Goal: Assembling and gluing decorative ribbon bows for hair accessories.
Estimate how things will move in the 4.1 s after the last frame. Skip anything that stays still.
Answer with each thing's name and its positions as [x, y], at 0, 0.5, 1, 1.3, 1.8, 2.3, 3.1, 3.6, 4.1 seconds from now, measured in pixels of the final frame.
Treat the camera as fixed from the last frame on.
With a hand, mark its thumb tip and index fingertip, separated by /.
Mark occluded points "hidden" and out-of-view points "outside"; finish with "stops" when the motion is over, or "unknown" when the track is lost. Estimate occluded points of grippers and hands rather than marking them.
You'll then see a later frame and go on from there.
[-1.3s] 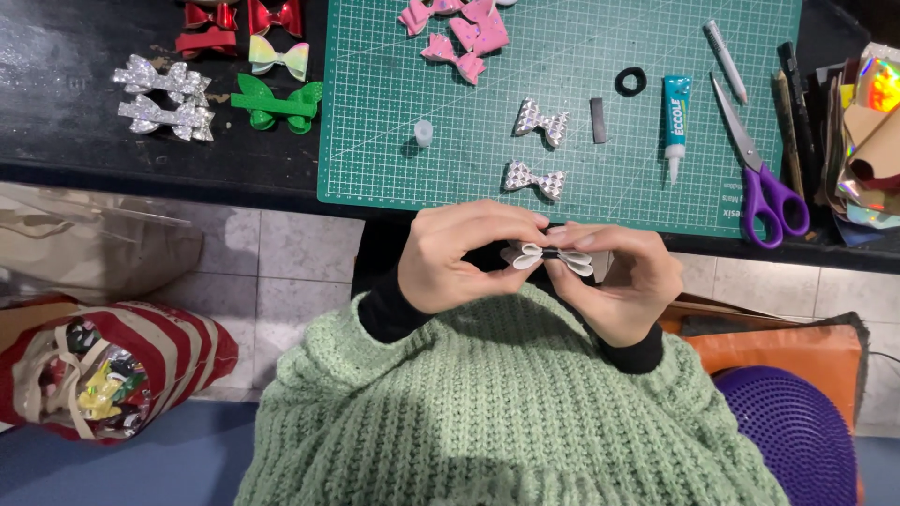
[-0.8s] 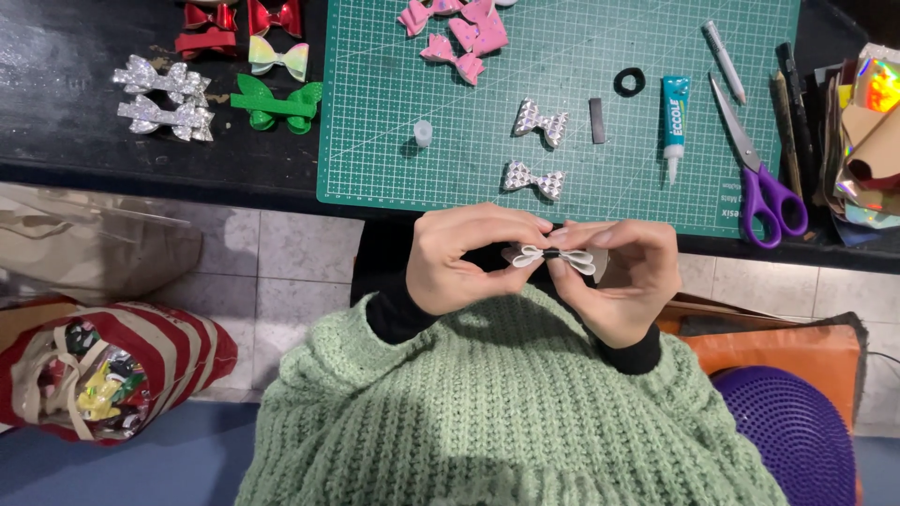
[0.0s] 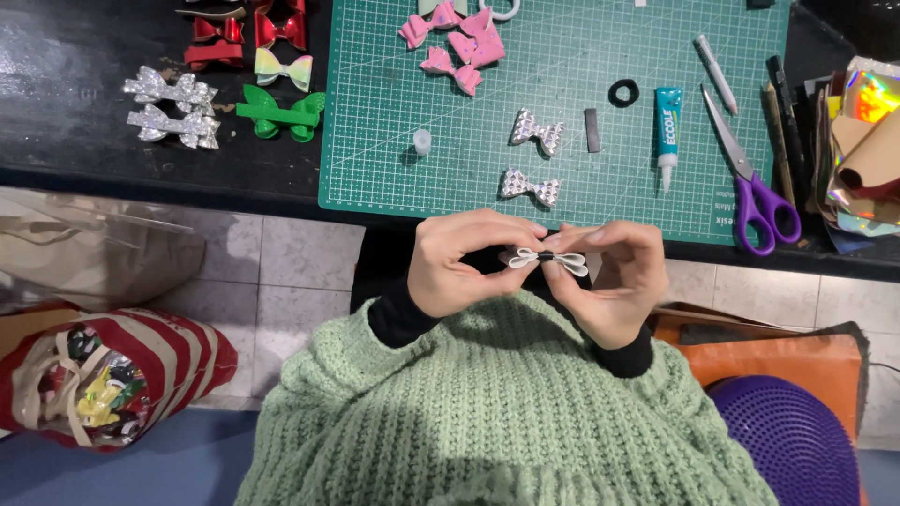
white bow hair clip with black center band: [546, 259] [544, 260] [545, 260] [545, 258] [545, 258] [544, 256] [278, 100] hidden hidden
purple-handled scissors: [747, 179] [747, 179] [747, 179] [747, 179] [747, 179] [747, 179] [747, 179] [747, 179] [751, 159]
left hand: [529, 261]/[534, 241] [527, 265]/[534, 244] [527, 265]/[535, 244] [528, 266]/[535, 243] [527, 265]/[535, 244] [527, 265]/[534, 241] [257, 144]/[231, 94] unknown
right hand: [550, 261]/[598, 238] [548, 260]/[603, 234] [550, 259]/[609, 231] [550, 259]/[608, 231] [549, 258]/[605, 232] [551, 257]/[595, 236] [585, 231]/[616, 214] [746, 199]/[779, 177] [757, 194]/[774, 170]

